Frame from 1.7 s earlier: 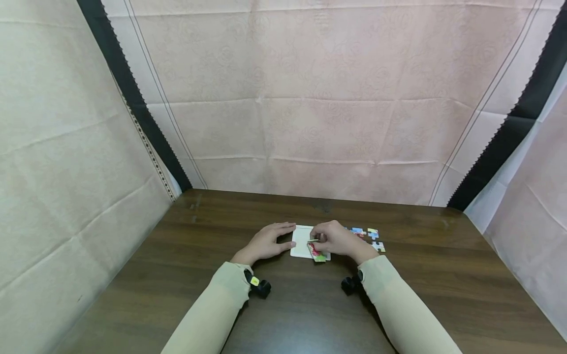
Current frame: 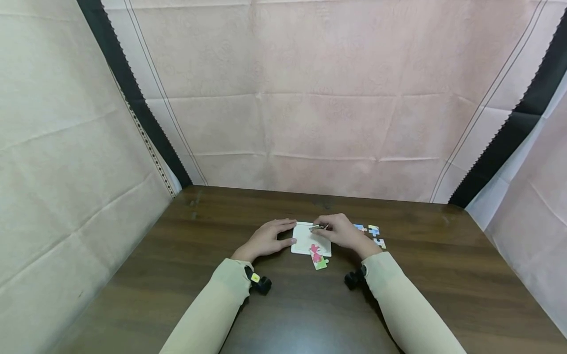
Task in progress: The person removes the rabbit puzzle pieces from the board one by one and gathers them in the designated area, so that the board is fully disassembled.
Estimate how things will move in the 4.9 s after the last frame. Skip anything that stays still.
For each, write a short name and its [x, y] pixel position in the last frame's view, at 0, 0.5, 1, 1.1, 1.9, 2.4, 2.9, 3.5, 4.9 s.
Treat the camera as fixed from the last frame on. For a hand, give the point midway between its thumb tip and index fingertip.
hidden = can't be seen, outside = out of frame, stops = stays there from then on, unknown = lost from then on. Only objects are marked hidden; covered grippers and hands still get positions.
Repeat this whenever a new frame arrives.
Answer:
green and pink corner puzzle piece: [317, 227] [334, 227] [346, 254] [345, 254] [344, 258] hidden hidden [344, 257] [344, 257]
bright green and red corner puzzle piece: [320, 264] [320, 264] [320, 264] [320, 264] [320, 264] [317, 260] [322, 244] [312, 241] [345, 243]
pink edge puzzle piece: [315, 252] [315, 252] [315, 252] [315, 252] [315, 252] [312, 252] [310, 245] [304, 245] [301, 244]
right hand: [311, 230] [333, 230] [345, 251] [343, 250] [335, 250] [313, 260] [312, 246] [303, 242] [340, 235]

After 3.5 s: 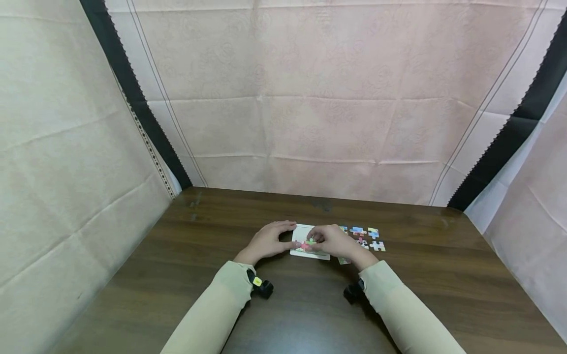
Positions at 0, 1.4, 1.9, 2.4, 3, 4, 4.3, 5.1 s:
bright green and red corner puzzle piece: [312, 243] [345, 245] [382, 262] stops
right hand: [303, 244] [340, 237] [379, 256] [380, 255] [370, 248] [300, 247] stops

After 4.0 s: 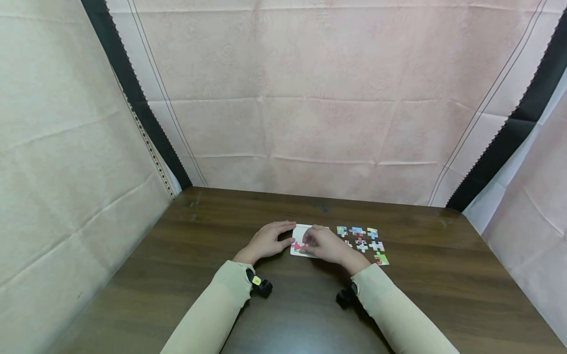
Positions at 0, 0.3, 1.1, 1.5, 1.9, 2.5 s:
right hand: [300, 247] [301, 245] [302, 243] [303, 241] [311, 239] unknown

